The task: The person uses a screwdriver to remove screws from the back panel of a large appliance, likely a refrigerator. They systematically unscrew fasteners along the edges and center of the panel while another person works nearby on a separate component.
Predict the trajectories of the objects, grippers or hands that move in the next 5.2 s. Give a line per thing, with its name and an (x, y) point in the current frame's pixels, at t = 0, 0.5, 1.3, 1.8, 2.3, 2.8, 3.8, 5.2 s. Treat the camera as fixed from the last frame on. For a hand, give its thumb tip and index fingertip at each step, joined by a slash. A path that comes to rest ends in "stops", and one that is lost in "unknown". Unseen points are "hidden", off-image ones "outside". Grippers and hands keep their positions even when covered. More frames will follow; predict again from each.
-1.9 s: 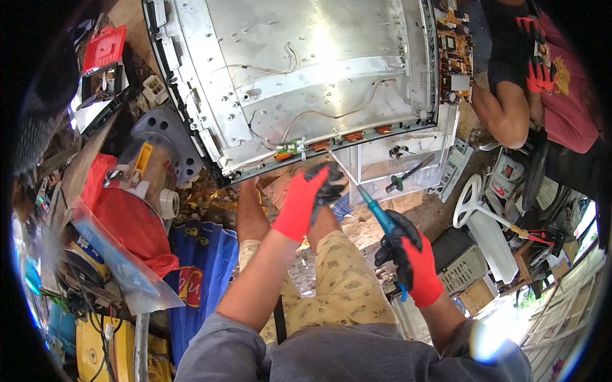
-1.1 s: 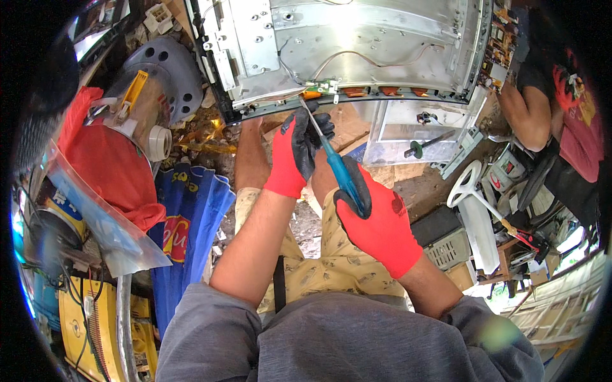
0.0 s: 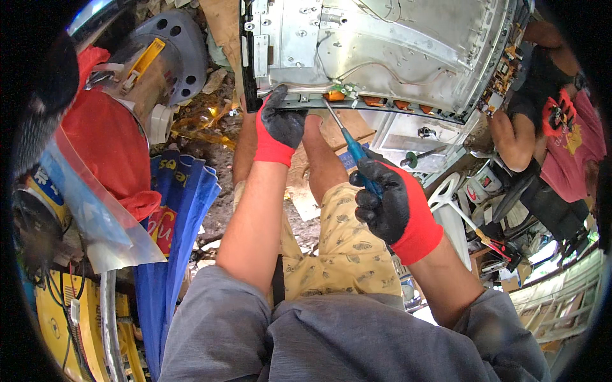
teal-handled screwdriver: (355, 148) (353, 143) (350, 139) (356, 137) (348, 131) (352, 128) (349, 132) (409, 184)
left hand: (281, 91)/(283, 87) (291, 96)/(295, 92) (334, 109)/(345, 116) (335, 107)/(348, 115) (334, 103)/(345, 111) (339, 105)/(349, 112) (330, 102)/(344, 105) (340, 82)/(356, 91)
right hand: (367, 163)/(355, 155) (355, 164)/(362, 150) (355, 189)/(366, 156) (362, 184)/(367, 146) (357, 187)/(347, 156) (361, 187)/(352, 151) (364, 193)/(359, 157) (417, 230)/(429, 213)

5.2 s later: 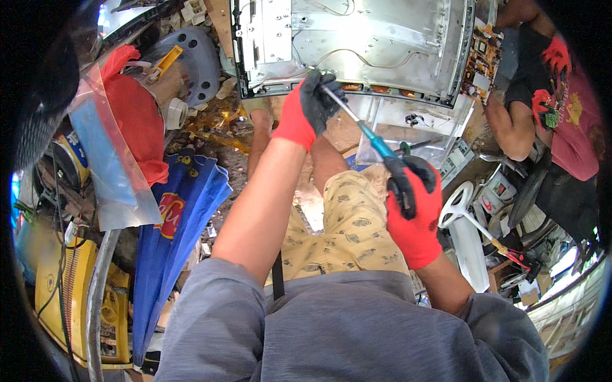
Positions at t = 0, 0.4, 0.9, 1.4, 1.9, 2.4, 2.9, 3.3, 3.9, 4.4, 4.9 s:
teal-handled screwdriver: (374, 139) (340, 132) (314, 127) (316, 125) (317, 129) (297, 122) (295, 113) (306, 113) (307, 116) (311, 115) (307, 112)
left hand: (314, 70)/(331, 78) (303, 98)/(316, 95) (290, 99)/(301, 95) (292, 98)/(304, 97) (294, 100)/(305, 97) (275, 91)/(278, 88) (267, 91)/(272, 91) (302, 97)/(312, 101) stops
right hand: (393, 191)/(398, 165) (360, 171)/(369, 138) (315, 157)/(321, 132) (315, 148)/(320, 131) (315, 152)/(322, 138) (312, 127)/(306, 131) (305, 149)/(305, 126) (295, 140)/(303, 108) (308, 160)/(312, 122) (308, 158)/(304, 118) (300, 150)/(295, 113)

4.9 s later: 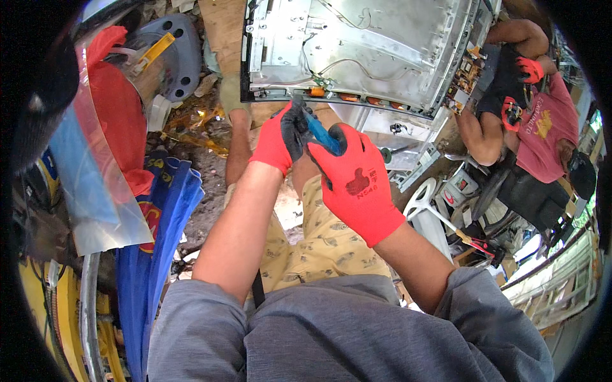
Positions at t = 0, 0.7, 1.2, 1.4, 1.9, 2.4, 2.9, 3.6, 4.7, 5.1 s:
teal-handled screwdriver: (314, 124) (317, 127) (315, 127) (313, 129) (313, 130) (316, 133) (343, 139) (360, 171) (368, 176) (368, 175)
left hand: (296, 105)/(307, 108) (298, 101)/(308, 103) (297, 105)/(306, 107) (295, 104)/(304, 106) (295, 104)/(304, 105) (292, 103)/(303, 105) (278, 103)/(288, 109) (287, 93)/(272, 91) (281, 92)/(263, 86) (279, 90)/(260, 87)
right hand: (317, 167)/(318, 131) (331, 175)/(330, 141) (326, 173)/(326, 137) (325, 174)/(324, 139) (327, 172)/(332, 141) (325, 178)/(335, 144) (358, 187)/(355, 165) (371, 213)/(372, 194) (377, 213)/(380, 196) (377, 210)/(380, 195)

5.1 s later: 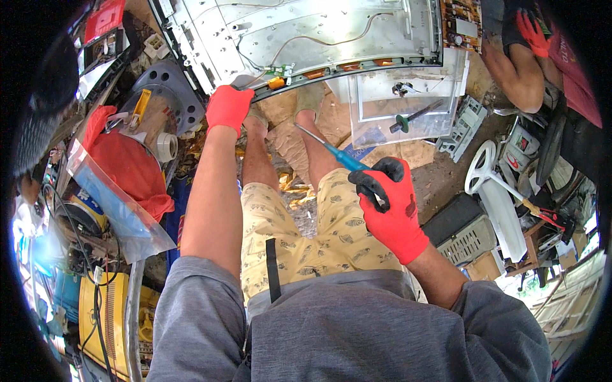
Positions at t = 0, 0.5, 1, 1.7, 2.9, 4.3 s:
teal-handled screwdriver: (341, 156) (340, 156) (335, 161) (303, 139) (285, 120) (297, 124)
small green circuit board with wires: (279, 71) (280, 72) (258, 65) (225, 56) (230, 65) (232, 70)
left hand: (252, 92)/(239, 96) (272, 51)/(271, 45) (269, 74)/(278, 56) (229, 67)/(220, 48) (237, 76)/(227, 62) (240, 81)/(231, 70)
right hand: (365, 195)/(360, 177) (366, 187)/(369, 167) (362, 186)/(348, 178) (321, 168)/(314, 145) (318, 132)/(287, 136) (308, 135)/(312, 136)

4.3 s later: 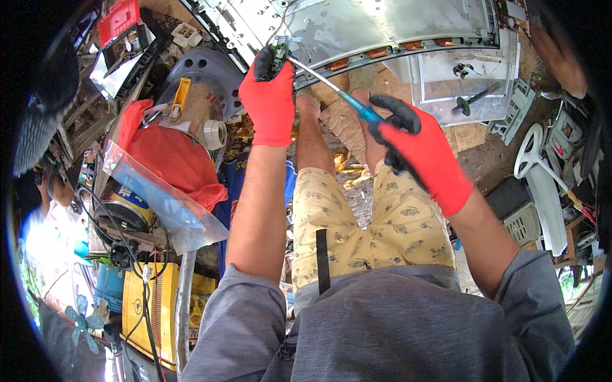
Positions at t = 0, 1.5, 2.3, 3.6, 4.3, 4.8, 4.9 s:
teal-handled screwdriver: (363, 111) (363, 79) (360, 67) (379, 45) (381, 46) (383, 60) (383, 61)
small green circuit board with wires: (280, 53) (314, 56) (308, 54) stops
left hand: (289, 63)/(276, 52) (322, 70)/(308, 51) (316, 70)/(302, 52) (319, 62)/(303, 48) stops
right hand: (378, 124)/(379, 124) (366, 80)/(373, 81) (359, 69)/(368, 63) (350, 47)/(353, 39) (348, 61)/(345, 47) (349, 56)/(349, 46) (350, 57)/(350, 47)

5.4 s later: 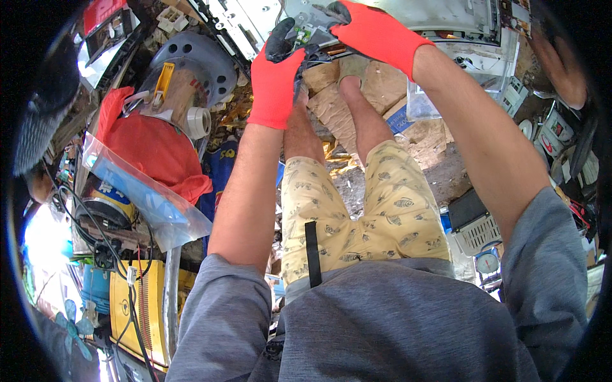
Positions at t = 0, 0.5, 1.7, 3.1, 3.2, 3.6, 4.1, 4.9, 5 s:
teal-handled screwdriver: (337, 16) (371, 58) (370, 77) (366, 184) (361, 168) (355, 119) (355, 123) (359, 121) (363, 117)
small green circuit board with wires: (302, 34) (305, 41) (305, 46) (286, 44) (289, 45) (289, 47) (291, 50) stops
left hand: (304, 49)/(293, 28) (298, 54)/(297, 37) (298, 62)/(290, 36) (295, 57)/(275, 42) (296, 59)/(276, 44) (296, 61)/(276, 45) stops
right hand: (336, 28)/(340, 22) (322, 36)/(329, 43) (323, 48)/(328, 59) (359, 158)/(344, 153) (352, 142)/(339, 134) (332, 83)/(323, 83) (328, 80)/(319, 86) (317, 69)/(316, 84) (316, 67)/(316, 83)

